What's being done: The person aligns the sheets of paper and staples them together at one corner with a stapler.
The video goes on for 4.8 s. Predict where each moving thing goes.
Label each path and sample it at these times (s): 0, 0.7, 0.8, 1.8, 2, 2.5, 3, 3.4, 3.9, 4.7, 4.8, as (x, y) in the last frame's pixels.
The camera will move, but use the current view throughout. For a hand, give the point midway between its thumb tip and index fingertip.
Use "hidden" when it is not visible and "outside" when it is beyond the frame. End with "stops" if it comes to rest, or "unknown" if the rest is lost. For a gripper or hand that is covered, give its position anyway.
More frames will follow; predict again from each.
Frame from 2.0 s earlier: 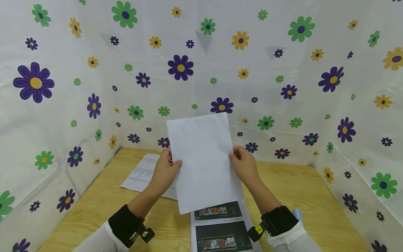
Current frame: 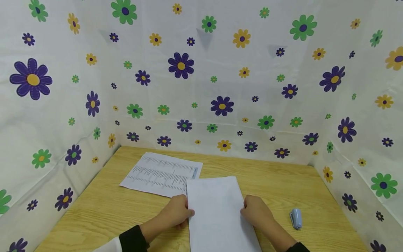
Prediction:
blank white paper sheet: (219, 215) (216, 216) (216, 216) (214, 222) stops
paper sheet with printed table: (162, 174) (162, 174) (162, 174) (162, 174) (162, 174) (166, 177) (165, 178) (161, 173) (147, 164) (167, 165) (172, 162)
left hand: (187, 208) (186, 209) (186, 208) (151, 178) (138, 176) (130, 177) (129, 177) (121, 173) (110, 170) (132, 165) (137, 163)
right hand: (236, 204) (234, 201) (233, 201) (196, 174) (188, 176) (175, 188) (175, 190) (175, 189) (178, 171) (195, 166) (199, 165)

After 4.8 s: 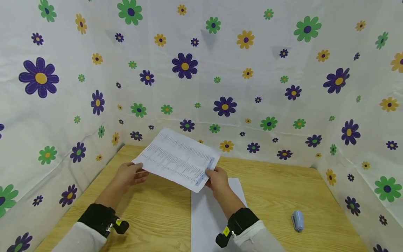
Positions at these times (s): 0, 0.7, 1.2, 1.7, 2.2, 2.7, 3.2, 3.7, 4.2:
paper sheet with printed table: (176, 160) (191, 158) (195, 165) (212, 184) (220, 200) (222, 210) (220, 213) (220, 212) (217, 211)
left hand: (140, 162) (178, 164) (176, 163) (190, 179) (187, 183) (188, 196) (187, 199) (188, 190) (188, 191)
right hand: (201, 165) (210, 168) (225, 160) (225, 169) (232, 182) (234, 194) stops

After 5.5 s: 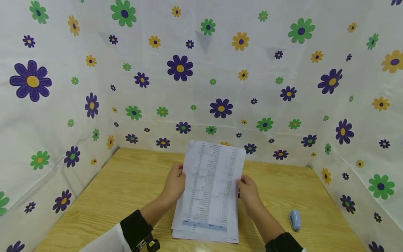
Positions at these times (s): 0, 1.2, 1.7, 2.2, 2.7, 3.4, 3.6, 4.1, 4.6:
paper sheet with printed table: (210, 188) (214, 165) (213, 168) (214, 168) (215, 165) (212, 176) (210, 186) (212, 206) (210, 213)
left hand: (180, 165) (184, 160) (184, 166) (186, 167) (185, 165) (182, 172) (181, 178) (184, 193) (179, 199)
right hand: (228, 174) (230, 166) (227, 172) (228, 173) (228, 172) (227, 178) (226, 184) (229, 187) (229, 189)

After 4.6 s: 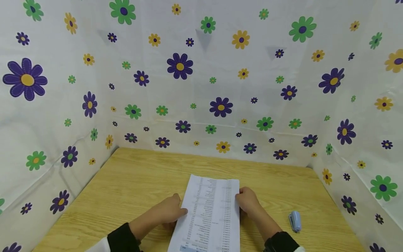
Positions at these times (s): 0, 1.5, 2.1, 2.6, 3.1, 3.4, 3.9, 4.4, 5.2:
small light blue stapler: (295, 221) (295, 221) (283, 211) (273, 203) (242, 190) (240, 189) (239, 186) stops
left hand: (178, 199) (192, 176) (191, 176) stops

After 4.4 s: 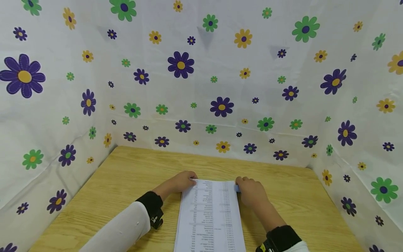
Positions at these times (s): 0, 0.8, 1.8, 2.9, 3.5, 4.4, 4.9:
right hand: (232, 183) (232, 180) (225, 181) (226, 179) (225, 176) (214, 175) (212, 176)

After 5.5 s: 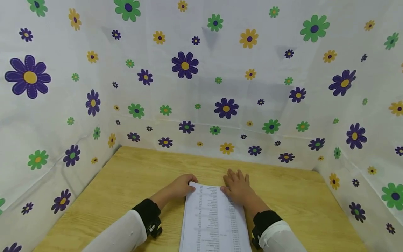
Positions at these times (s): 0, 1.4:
right hand: (215, 178) (243, 188)

